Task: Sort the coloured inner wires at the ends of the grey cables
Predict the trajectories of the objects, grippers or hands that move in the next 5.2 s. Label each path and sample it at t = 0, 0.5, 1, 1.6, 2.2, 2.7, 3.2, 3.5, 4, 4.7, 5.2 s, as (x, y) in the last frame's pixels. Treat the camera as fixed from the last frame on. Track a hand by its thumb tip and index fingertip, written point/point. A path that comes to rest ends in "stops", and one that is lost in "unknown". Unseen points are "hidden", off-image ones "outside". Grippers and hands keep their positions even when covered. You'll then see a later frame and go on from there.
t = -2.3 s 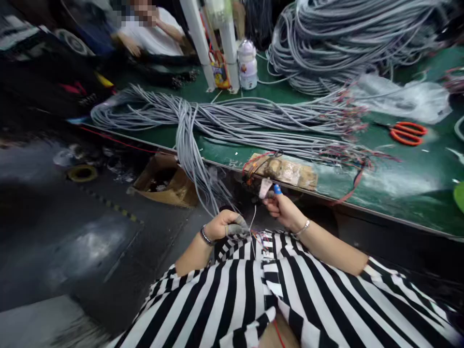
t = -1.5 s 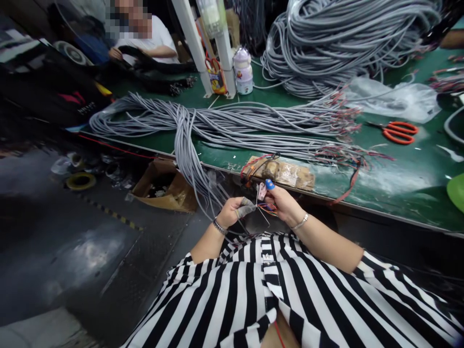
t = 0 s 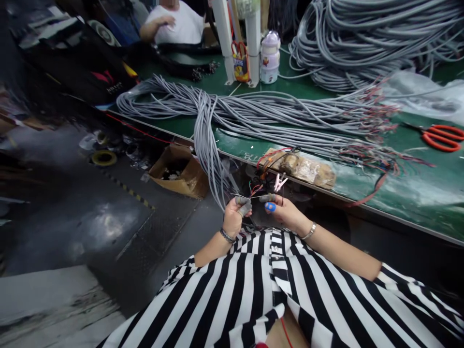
grey cable with coloured inner wires: (245, 201) (241, 212) hidden hidden hidden hidden hidden hidden hidden hidden hidden
grey cable with coloured inner wires: hidden hidden hidden (253, 82) (247, 210) (251, 208) (255, 204) (264, 207) (252, 209) (252, 208) (218, 200)
left hand: (252, 204)/(246, 203) (248, 211)/(245, 202) (258, 146)/(263, 140) (266, 87)/(260, 91) (258, 215)/(258, 210) (267, 215)/(258, 215) (265, 208)/(261, 207) (266, 211)/(265, 213) (255, 213)/(248, 211) (258, 214)/(257, 208) (220, 200)/(224, 200)
right hand: (265, 205)/(263, 203) (289, 187)/(287, 198) (333, 160)/(322, 168) (330, 162)/(322, 168) (326, 164)/(320, 167) (323, 164)/(319, 166) (290, 205)/(288, 197) (270, 212)/(272, 209) (268, 212)/(269, 214) (261, 208)/(264, 213) (254, 219)/(247, 221)

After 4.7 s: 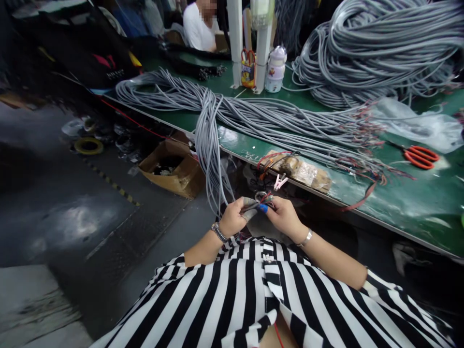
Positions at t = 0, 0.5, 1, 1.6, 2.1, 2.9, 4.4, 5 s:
grey cable with coloured inner wires: (251, 205) (219, 193) (230, 201) (263, 224) (269, 221) (265, 219) (267, 202) (265, 209)
left hand: (256, 212)/(256, 205) (221, 192)/(224, 194) (232, 207)/(232, 205) (264, 227)/(264, 226) (268, 221)/(265, 221) (265, 221)/(265, 219) (270, 205)/(268, 206) (265, 214)/(267, 211)
right hand: (260, 206)/(262, 211) (255, 214)/(247, 215) (237, 205)/(232, 186) (276, 211)/(279, 216) (284, 214)/(283, 222) (299, 200)/(292, 211) (295, 175)/(280, 188) (289, 176)/(278, 189)

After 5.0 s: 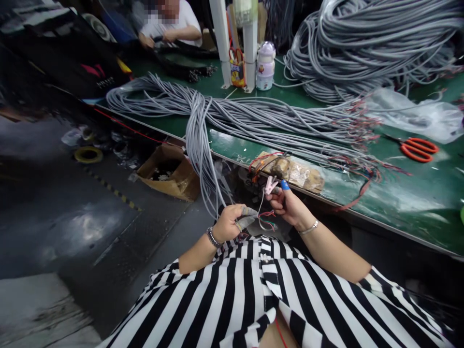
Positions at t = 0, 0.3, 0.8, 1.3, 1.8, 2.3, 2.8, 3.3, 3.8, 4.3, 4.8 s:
grey cable with coloured inner wires: (255, 215) (257, 208) (259, 211) (253, 217) (252, 214) (257, 214) (256, 196) (261, 197) (261, 204) (249, 219) (241, 216)
left hand: (255, 220)/(258, 217) (256, 211)/(259, 209) (259, 215)/(261, 213) (252, 221)/(253, 218) (252, 217)/(252, 213) (250, 217)/(253, 213) (255, 198)/(252, 201) (261, 197)/(257, 200) (261, 203)/(257, 206) (247, 220)/(246, 222) (249, 206)/(252, 201)
right hand: (279, 180)/(269, 193) (274, 179)/(270, 192) (275, 176)/(270, 187) (278, 187)/(269, 199) (271, 221)/(268, 207) (273, 224)/(276, 227) (280, 181)/(270, 195) (277, 176)/(270, 188) (282, 177)/(271, 190) (284, 180)/(274, 193) (288, 188)/(282, 197)

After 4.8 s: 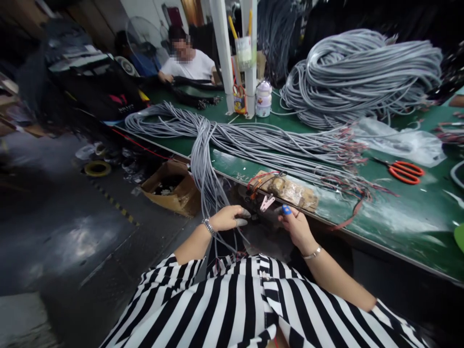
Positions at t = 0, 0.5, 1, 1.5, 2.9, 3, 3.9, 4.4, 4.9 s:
grey cable with coloured inner wires: hidden hidden (257, 164) (270, 195) (234, 228) (234, 228) (230, 232) (234, 245) (242, 246)
left hand: (247, 222)/(250, 218) (258, 167)/(260, 161) (253, 168)/(251, 166) (268, 201)/(259, 196) (238, 233)/(236, 238) (237, 233)/(236, 238) (229, 236)/(233, 238) (234, 248)/(235, 250) (242, 248)/(243, 245)
right hand: (283, 206)/(278, 214) (308, 195)/(302, 197) (306, 199)/(302, 195) (313, 197)/(303, 199) (252, 233)/(249, 228) (249, 227)/(245, 223) (252, 244)/(240, 238) (246, 243)/(240, 244) (268, 223)/(267, 239)

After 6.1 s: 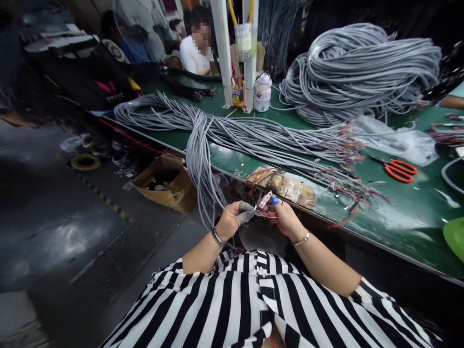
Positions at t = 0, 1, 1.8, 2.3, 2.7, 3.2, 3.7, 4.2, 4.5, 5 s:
grey cable with coloured inner wires: (254, 211) (251, 221) (253, 213) (256, 210) (255, 209) (259, 210) (255, 224) (248, 228) (252, 220) (248, 214)
left hand: (254, 214)/(253, 211) (251, 225)/(249, 221) (253, 217)/(251, 214) (257, 214)/(255, 211) (256, 212)/(255, 210) (261, 215)/(257, 213) (254, 228)/(253, 228) (248, 231)/(247, 228) (252, 223)/(251, 219) (247, 215)/(248, 218)
right hand: (271, 194)/(266, 208) (256, 226)/(259, 218) (278, 195)/(269, 208) (269, 197)/(271, 207) (273, 194)/(266, 206) (272, 189)/(265, 202) (278, 195)/(266, 206) (274, 193)/(263, 205) (272, 198)/(262, 208) (271, 217)/(270, 220)

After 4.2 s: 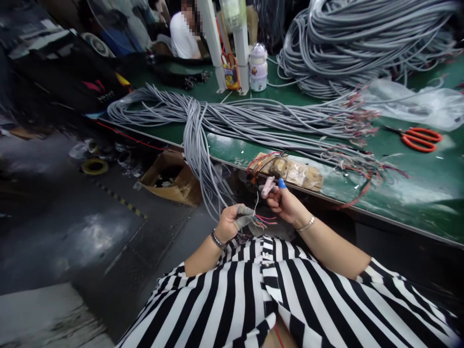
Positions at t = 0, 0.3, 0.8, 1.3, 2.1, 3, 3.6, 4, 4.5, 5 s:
grey cable with coloured inner wires: (253, 217) (257, 208) (251, 203) (254, 211) (226, 207) (237, 221) (245, 227) (252, 225) (253, 220) (256, 202)
left hand: (253, 220)/(252, 216) (257, 211)/(256, 207) (250, 204)/(252, 206) (252, 214)/(253, 206) (224, 210)/(227, 210) (236, 226)/(236, 227) (242, 232)/(243, 228) (250, 229)/(250, 226) (253, 226)/(252, 224) (251, 204)/(253, 204)
right hand: (277, 179)/(266, 192) (275, 184)/(266, 195) (275, 204)/(274, 206) (272, 207)/(273, 211) (250, 215)/(247, 191) (239, 217)/(239, 205) (258, 209)/(265, 211) (261, 238)/(268, 233) (253, 222)/(262, 220) (281, 180)/(278, 196)

